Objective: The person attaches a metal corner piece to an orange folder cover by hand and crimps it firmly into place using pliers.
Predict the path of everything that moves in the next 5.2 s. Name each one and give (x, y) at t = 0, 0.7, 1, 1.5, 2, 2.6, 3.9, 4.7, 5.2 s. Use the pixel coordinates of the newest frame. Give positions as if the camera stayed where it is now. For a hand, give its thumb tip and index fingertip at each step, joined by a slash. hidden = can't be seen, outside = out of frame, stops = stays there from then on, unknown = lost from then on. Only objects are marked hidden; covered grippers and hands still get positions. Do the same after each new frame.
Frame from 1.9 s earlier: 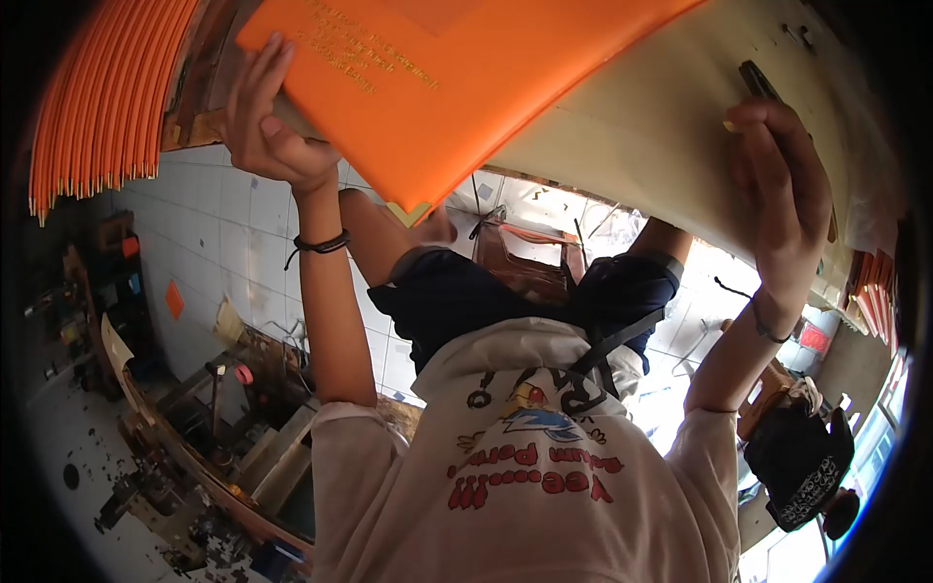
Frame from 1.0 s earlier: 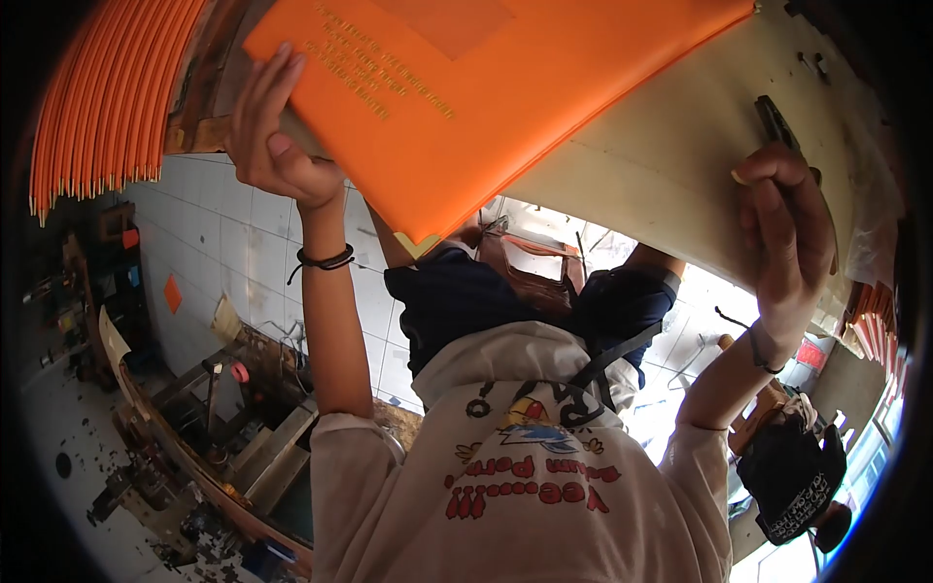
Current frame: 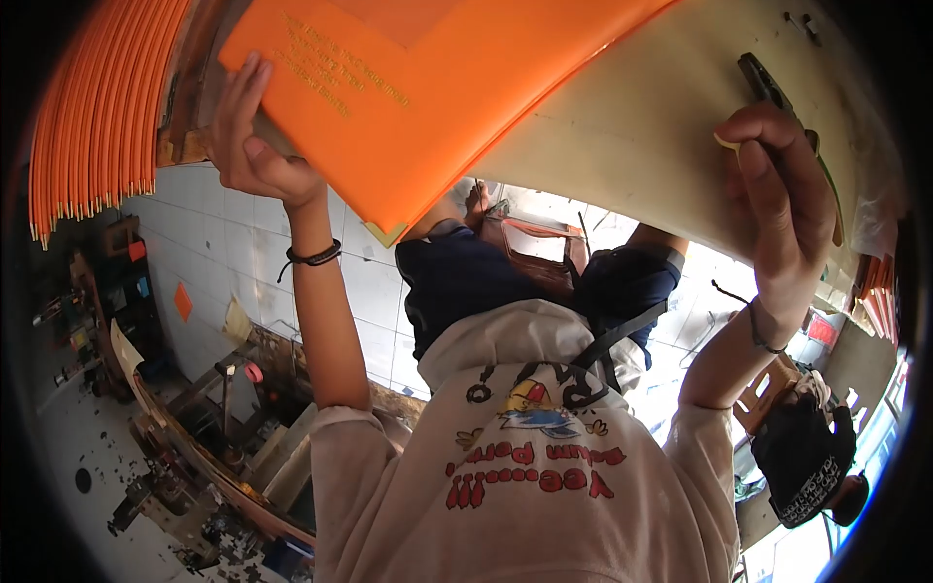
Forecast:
small gold metal corner piece: (725, 141) (725, 146) (726, 149) (727, 149) (751, 132) (746, 149) (741, 133) stops
right hand: (743, 150)/(718, 137) (744, 153)/(716, 136) (742, 159)/(717, 144) (745, 157)/(721, 143) (781, 136)/(747, 108) (778, 146)/(747, 129) stops

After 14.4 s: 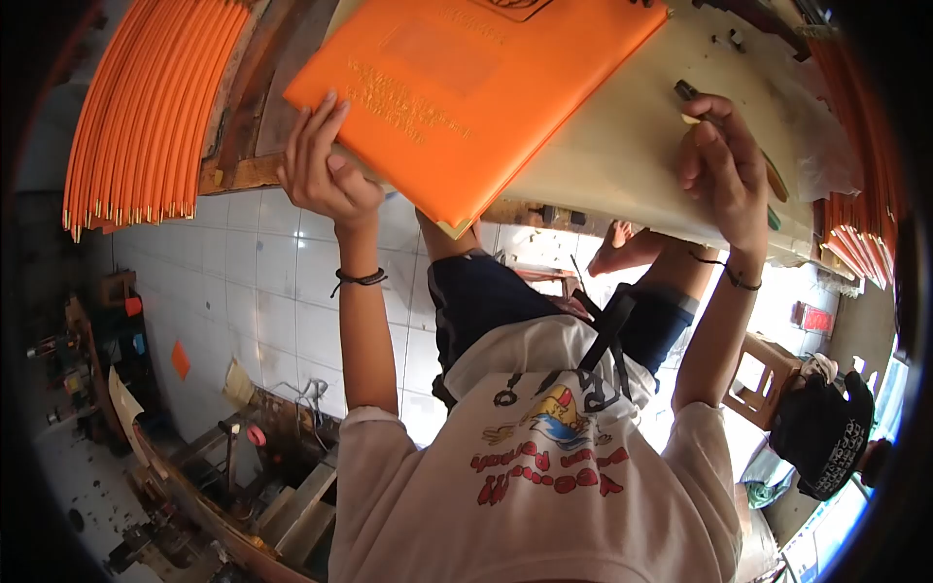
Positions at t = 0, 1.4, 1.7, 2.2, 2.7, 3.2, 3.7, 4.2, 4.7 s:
small gold metal corner piece: (690, 120) (675, 135) (662, 147) (654, 159) (659, 162) (598, 228) (467, 261) (474, 253) (486, 255)
left hand: (340, 152)/(349, 100) (333, 154)/(342, 102) (332, 153)/(342, 101) (331, 153)/(343, 102) (330, 152)/(342, 103) (470, 234)/(423, 140) (437, 236)/(438, 143) (448, 237)/(439, 147) (473, 242)/(461, 149)
right hand: (703, 124)/(678, 112) (679, 138)/(668, 126) (669, 158)/(664, 143) (661, 181)/(666, 164) (660, 184)/(666, 155) (590, 239)/(606, 217) (468, 274)/(476, 251) (478, 267)/(482, 248) (497, 269)/(489, 258)

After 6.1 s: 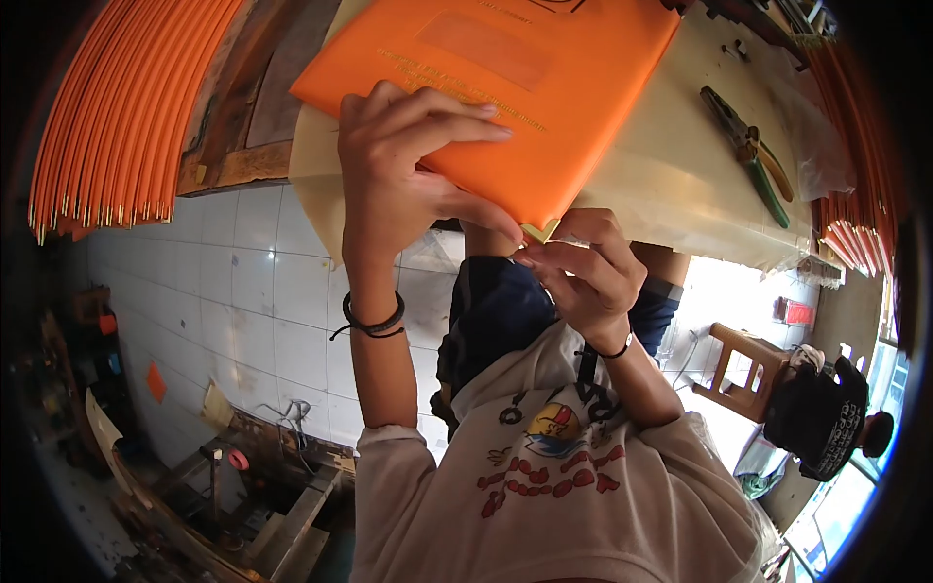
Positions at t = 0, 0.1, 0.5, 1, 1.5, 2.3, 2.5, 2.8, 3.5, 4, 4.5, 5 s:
orange folder cover with gold lettering: (496, 70) (494, 67) (498, 71) (498, 67) (510, 49) (495, 51) (489, 43) (488, 30) (512, 7) (551, 12) (544, 11) (542, 7)
small gold metal corner piece: (522, 252) (525, 249) (527, 245) (532, 240) (532, 232) (540, 230) (557, 211) (564, 206) (579, 159) (654, 150) stops
left hand: (513, 232)/(495, 134) (512, 231)/(496, 133) (510, 232)/(496, 132) (509, 232)/(494, 133) (489, 233)/(460, 212) (561, 234)/(544, 217) (568, 224)/(548, 213) (572, 213)/(569, 216) (563, 195)/(544, 158) (626, 160)/(660, 103) (628, 156)/(657, 107) (636, 158)/(662, 108)
right hand: (516, 260)/(527, 249) (518, 262)/(529, 251) (517, 263)/(531, 249) (514, 255)/(537, 250) (524, 252)/(571, 228) (737, 211)/(758, 224) (682, 182)/(692, 178) (670, 144)/(678, 149) (674, 153)/(684, 159) (768, 176)/(792, 158) (747, 180)/(776, 151) (749, 180)/(777, 152)

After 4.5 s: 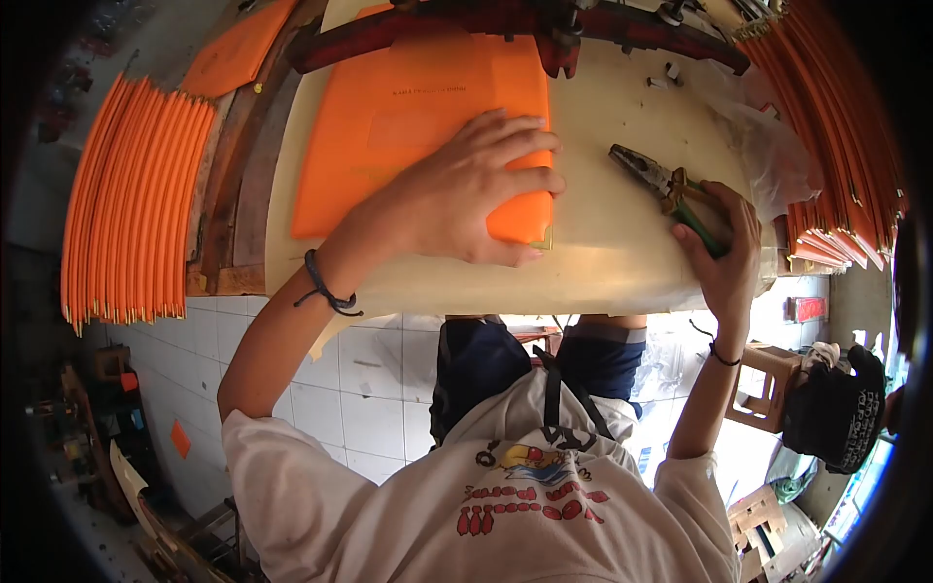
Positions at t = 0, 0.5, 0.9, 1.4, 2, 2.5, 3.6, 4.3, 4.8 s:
orange folder cover with gold lettering: (426, 128) (423, 125) (407, 129) (423, 143) (424, 180) (399, 175) (399, 196) (398, 188) (404, 200)
small gold metal corner piece: (544, 242) (547, 242) (561, 250) (562, 287) (561, 305) (544, 311) (548, 316) (549, 305) (549, 306)
pliers with green and yellow handles: (675, 191) (676, 190) (676, 193) (674, 191) (680, 192) (678, 192) (675, 192) (633, 360) (685, 286)
left hand: (526, 246)/(550, 190) (534, 247)/(554, 191) (555, 253)/(563, 182) (549, 295)/(566, 232) (543, 321)/(553, 258) (540, 316)/(537, 265) (537, 326)/(543, 305) (528, 317)/(541, 292) (523, 331)/(539, 290)
right hand: (678, 227)/(709, 186) (679, 227)/(710, 187) (672, 226)/(701, 182) (670, 227)/(699, 181) (669, 227)/(701, 178) (671, 227)/(704, 181) (682, 226)/(708, 200) (647, 385)/(639, 358) (692, 319)/(704, 304)

